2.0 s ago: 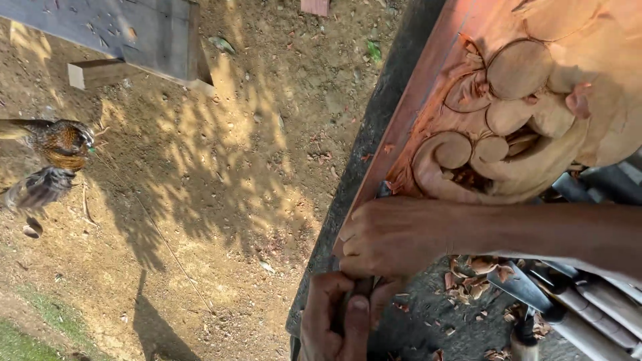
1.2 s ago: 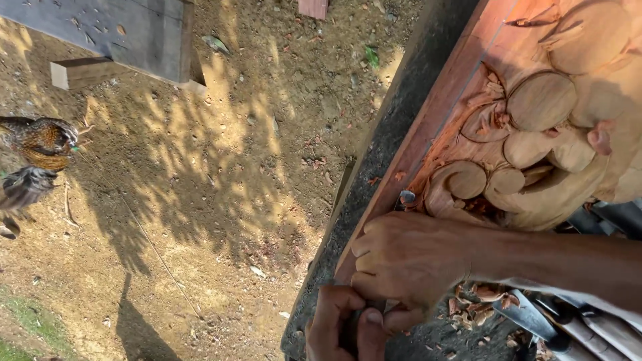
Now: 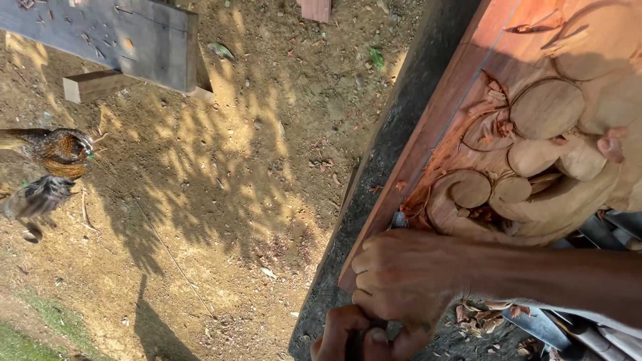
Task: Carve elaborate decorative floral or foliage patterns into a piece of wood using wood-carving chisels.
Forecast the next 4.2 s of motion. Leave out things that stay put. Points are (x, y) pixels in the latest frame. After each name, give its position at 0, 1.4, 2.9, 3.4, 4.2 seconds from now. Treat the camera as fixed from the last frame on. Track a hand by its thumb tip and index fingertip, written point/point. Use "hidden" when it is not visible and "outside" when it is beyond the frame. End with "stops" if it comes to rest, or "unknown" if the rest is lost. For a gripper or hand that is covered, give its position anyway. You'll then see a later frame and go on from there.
left hand: (370, 323)/(362, 324) (370, 310)/(362, 317) (381, 323)/(373, 324) (376, 317)/(369, 320) (376, 325)/(363, 319)
right hand: (389, 333)/(388, 298) (383, 306)/(385, 276) (405, 352)/(397, 290) (396, 345)/(397, 291) (392, 343)/(401, 279)

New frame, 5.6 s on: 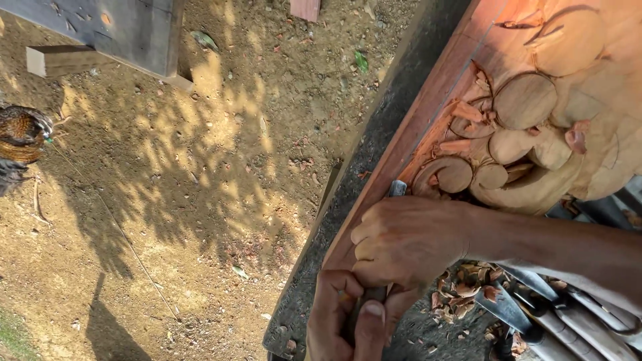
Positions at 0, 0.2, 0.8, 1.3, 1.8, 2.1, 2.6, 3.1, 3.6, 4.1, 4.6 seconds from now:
dark-handled carving chisel: (376, 269) (375, 266) (379, 267) (388, 242) (374, 262) (376, 261) (381, 237) (377, 256) (372, 254) (379, 232) (373, 238)
left hand: (367, 300)/(358, 294) (367, 296)/(358, 292) (357, 310)/(350, 296) (378, 309)/(354, 321) (362, 285)/(357, 275) (364, 286)/(359, 280) (363, 253)/(359, 254) (354, 285)/(350, 281) (353, 277)/(353, 278) (366, 236)/(361, 240) (357, 269)/(353, 271)
right hand: (386, 323)/(388, 266) (379, 320)/(388, 265) (385, 321)/(393, 256) (380, 311)/(399, 249) (387, 322)/(391, 261) (386, 323)/(390, 262) (370, 283)/(390, 238) (384, 318)/(390, 259) (373, 304)/(395, 256) (355, 237)/(386, 226) (364, 287)/(395, 252)

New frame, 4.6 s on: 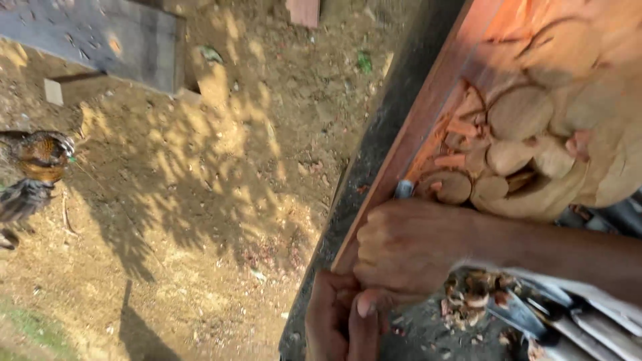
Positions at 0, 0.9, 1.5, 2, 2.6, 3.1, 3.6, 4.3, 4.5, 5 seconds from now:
dark-handled carving chisel: (373, 266) (373, 276) (362, 273) (369, 263) (367, 268) (374, 230) (372, 282) (377, 277) (374, 276) (371, 275)
left hand: (359, 298)/(356, 297) (358, 295)/(354, 292) (344, 297)/(340, 297) (352, 282)/(348, 285) (349, 293)/(343, 299) (354, 260)/(352, 263) (367, 318)/(365, 305) (370, 318)/(369, 319) (369, 316)/(368, 317) (370, 310)/(366, 316)
right hand: (365, 318)/(396, 279) (363, 317)/(396, 277) (350, 315)/(384, 280) (353, 292)/(384, 269) (354, 305)/(387, 278) (352, 251)/(379, 245) (361, 316)/(393, 280) (360, 314)/(398, 283) (359, 310)/(395, 280) (357, 315)/(386, 280)

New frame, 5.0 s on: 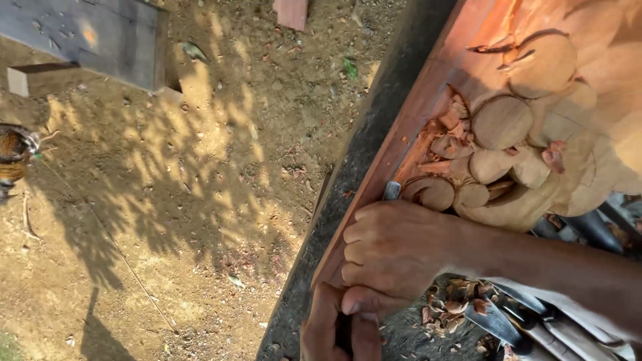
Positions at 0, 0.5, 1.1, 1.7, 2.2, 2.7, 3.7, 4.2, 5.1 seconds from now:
dark-handled carving chisel: (361, 271) (365, 235) (368, 258) (371, 262) (369, 269) (275, 251) (127, 262) (166, 254) outside
left hand: (359, 305)/(354, 311) (348, 280)/(341, 264) (354, 304)/(353, 297) (360, 298)/(358, 300) (353, 307)/(356, 309) (255, 294)/(256, 281) (108, 278)/(114, 267) (144, 269)/(164, 243) outside
right hand: (347, 309)/(377, 276) (342, 255)/(366, 248) (350, 292)/(380, 269) (352, 288)/(383, 269) (351, 284)/(385, 272) (391, 207)/(376, 185) outside outside/(310, 349) (287, 130)/(370, 139)

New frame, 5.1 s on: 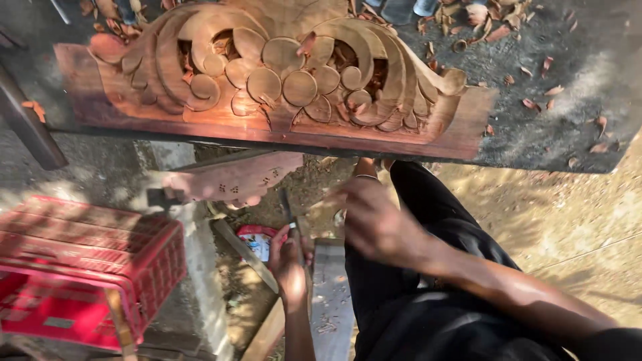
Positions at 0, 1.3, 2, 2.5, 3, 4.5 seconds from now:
dark-handled carving chisel: (294, 231) (115, 3) outside (460, 138) (454, 128) (433, 118)
left hand: (290, 241)/(286, 230) (100, 52)/(76, 6) outside (474, 154)/(462, 157) (478, 143)/(461, 145) (490, 132)/(492, 127)
right hand: (344, 233)/(335, 197) (309, 167)/(340, 134) (312, 164)/(331, 148) unknown

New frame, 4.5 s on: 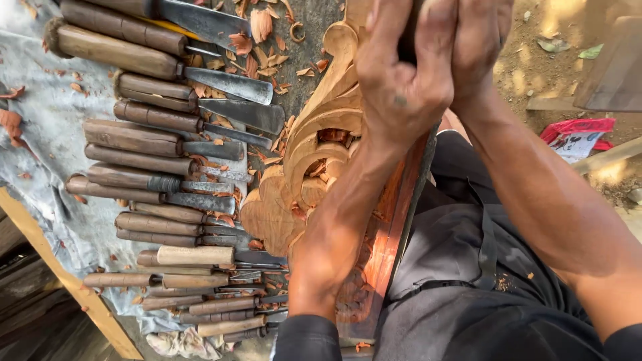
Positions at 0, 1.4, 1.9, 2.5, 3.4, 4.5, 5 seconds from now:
dark-handled carving chisel: (409, 30) (409, 37) (414, 44) (409, 52) (401, 53) (398, 63) (405, 54)
left hand: (442, 6)/outside (442, 17)/(432, 1) (440, 26)/(432, 11) (431, 33)/(425, 27) (435, 34)/(425, 36) (427, 41)/(418, 36) (429, 40)/(420, 31)
right hand: (486, 66)/(485, 48) (484, 101)/(482, 87) (475, 100)/(472, 87) (470, 112)/(467, 100) (461, 117)/(456, 108) stops

